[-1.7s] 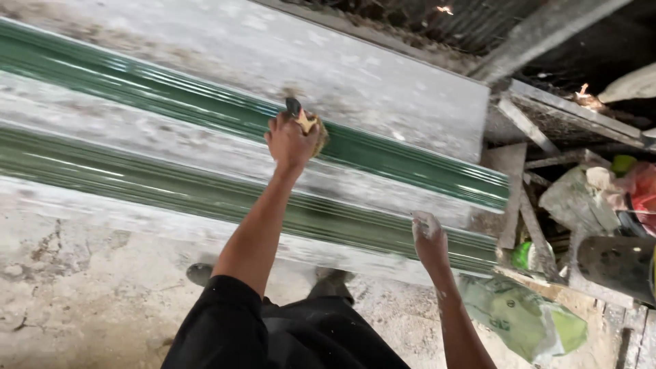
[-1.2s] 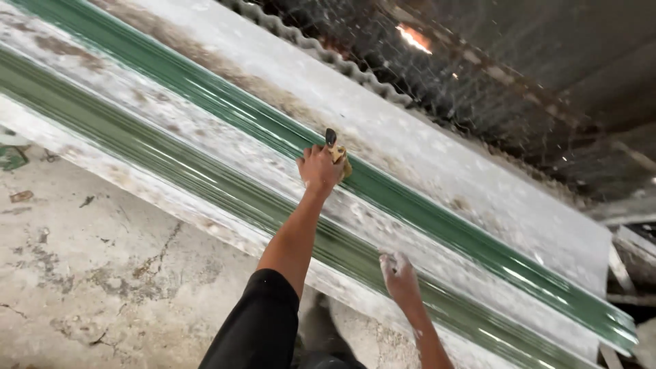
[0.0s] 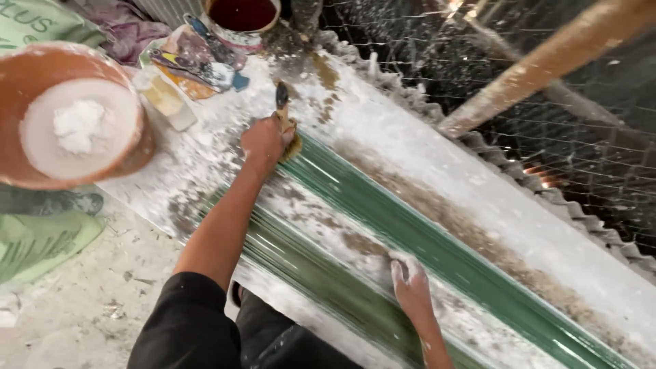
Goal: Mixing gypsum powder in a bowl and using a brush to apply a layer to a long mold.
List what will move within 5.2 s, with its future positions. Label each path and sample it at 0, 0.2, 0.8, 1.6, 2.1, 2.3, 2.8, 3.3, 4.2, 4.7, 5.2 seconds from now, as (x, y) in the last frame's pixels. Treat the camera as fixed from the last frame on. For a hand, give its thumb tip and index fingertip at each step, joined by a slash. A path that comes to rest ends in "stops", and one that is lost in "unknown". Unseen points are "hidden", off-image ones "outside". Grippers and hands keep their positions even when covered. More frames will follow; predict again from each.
wooden-handled paintbrush: (286, 125) (274, 99) (262, 33) (292, 37) stops
orange mixing bowl: (72, 116) (72, 116) (72, 116) (72, 116) (72, 116) (108, 140) (116, 143) (168, 153) (147, 159) (145, 160) (142, 160)
crumpled pale green sack: hidden hidden hidden hidden (205, 230) (205, 230) (205, 230) (205, 230) (207, 233) (227, 220) (243, 232)
left hand: (296, 130)/(279, 125) (275, 107)/(262, 98) (252, 21)/(251, 30) (208, 148)/(204, 127) (1, 165)/outside (13, 144)/(11, 140) outside outside/(15, 164) (203, 251)/(198, 254) (239, 224)/(225, 207) (260, 246)/(255, 239)
right hand: (395, 263)/(393, 255) (349, 231)/(353, 226) (304, 209)/(308, 204) (301, 206)/(301, 201) (152, 136)/(148, 127) (134, 133)/(143, 124) (134, 124)/(157, 130) (149, 135)/(178, 136) (141, 160)/(138, 133) unknown

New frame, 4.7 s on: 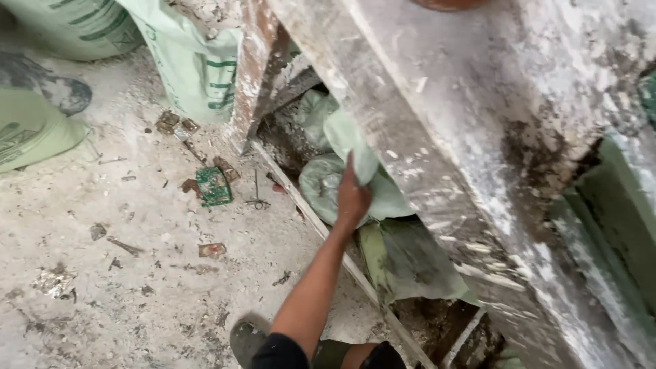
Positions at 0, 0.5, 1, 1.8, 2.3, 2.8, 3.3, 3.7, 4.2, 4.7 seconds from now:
crumpled pale green sack: (351, 172) (365, 194) stops
left hand: (365, 185)/(349, 149) (366, 225)/(357, 213) outside outside outside outside outside outside outside outside

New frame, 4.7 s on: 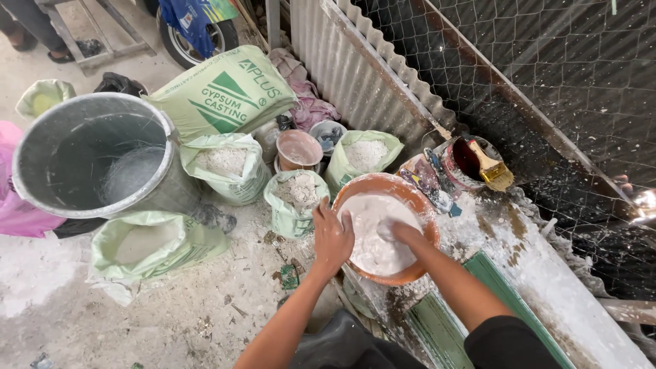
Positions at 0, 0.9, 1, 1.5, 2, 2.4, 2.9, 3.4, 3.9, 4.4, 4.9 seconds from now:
left hand: (346, 214)/(326, 198) (346, 206)/(332, 193) (345, 207)/(330, 193) (341, 204)/(327, 192) (343, 206)/(327, 194) (347, 205)/(331, 196) (345, 204)/(330, 194) (341, 199)/(330, 192) (340, 198)/(329, 191) stops
right hand: (374, 231)/(369, 230) (397, 215)/(400, 217) (388, 214)/(395, 214) (357, 228)/(370, 200) (366, 234)/(366, 229) (355, 228)/(357, 225) (376, 243)/(373, 234) (366, 235)/(372, 227) (360, 225)/(361, 226) (359, 234)/(359, 235) (360, 231)/(361, 233)

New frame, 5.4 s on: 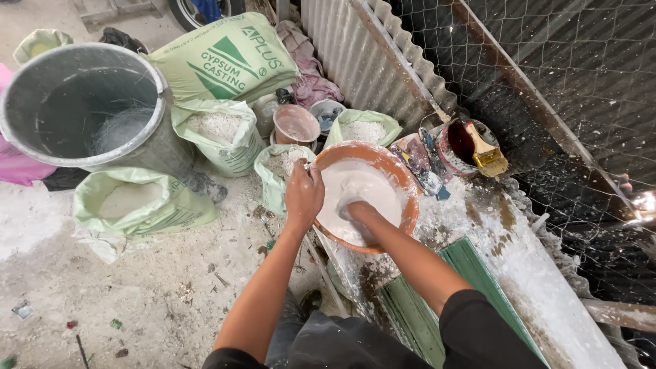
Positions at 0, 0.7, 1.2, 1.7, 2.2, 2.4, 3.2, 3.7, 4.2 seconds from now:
right hand: (342, 212)/(345, 215) (335, 209)/(338, 212) (340, 215)/(346, 218) (350, 223)/(355, 221) (347, 208)/(348, 208) (345, 210)/(343, 210) (354, 219)/(356, 220) (350, 211)/(351, 211) (346, 217)/(346, 217)

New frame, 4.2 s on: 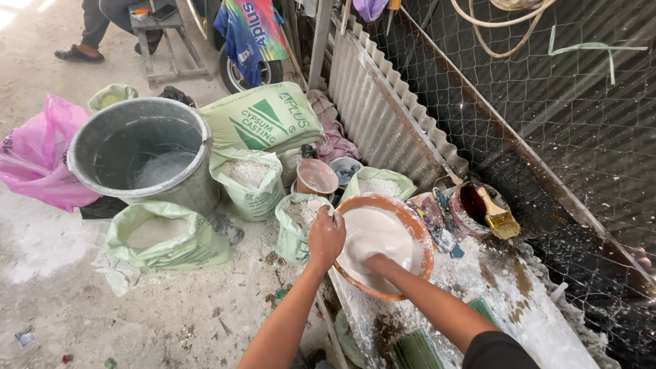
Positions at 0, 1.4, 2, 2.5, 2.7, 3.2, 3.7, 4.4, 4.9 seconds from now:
right hand: (361, 262)/(360, 262) (369, 260)/(369, 262) (371, 266)/(365, 254) (365, 270)/(364, 263) (362, 269)/(361, 265) (357, 261)/(355, 262) (374, 268)/(372, 261) (383, 276)/(382, 271) (364, 266)/(363, 265)

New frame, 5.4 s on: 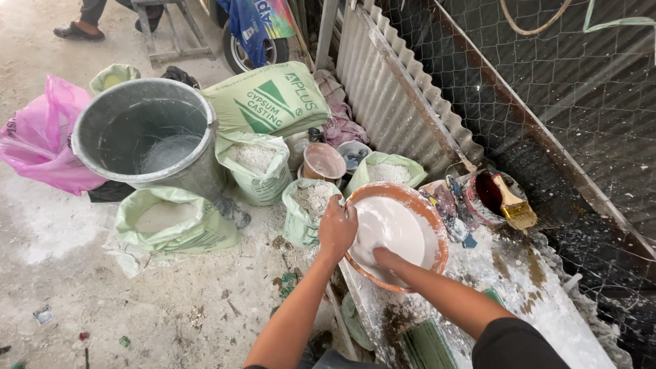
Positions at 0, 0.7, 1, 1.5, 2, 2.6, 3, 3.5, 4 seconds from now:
right hand: (375, 249)/(373, 251) (364, 244)/(357, 237) (378, 255)/(377, 256) (383, 260)/(384, 260) (376, 261)/(374, 262) (368, 273)/(373, 272) (365, 251)/(360, 248) (386, 271)/(384, 271) (377, 263)/(380, 261)

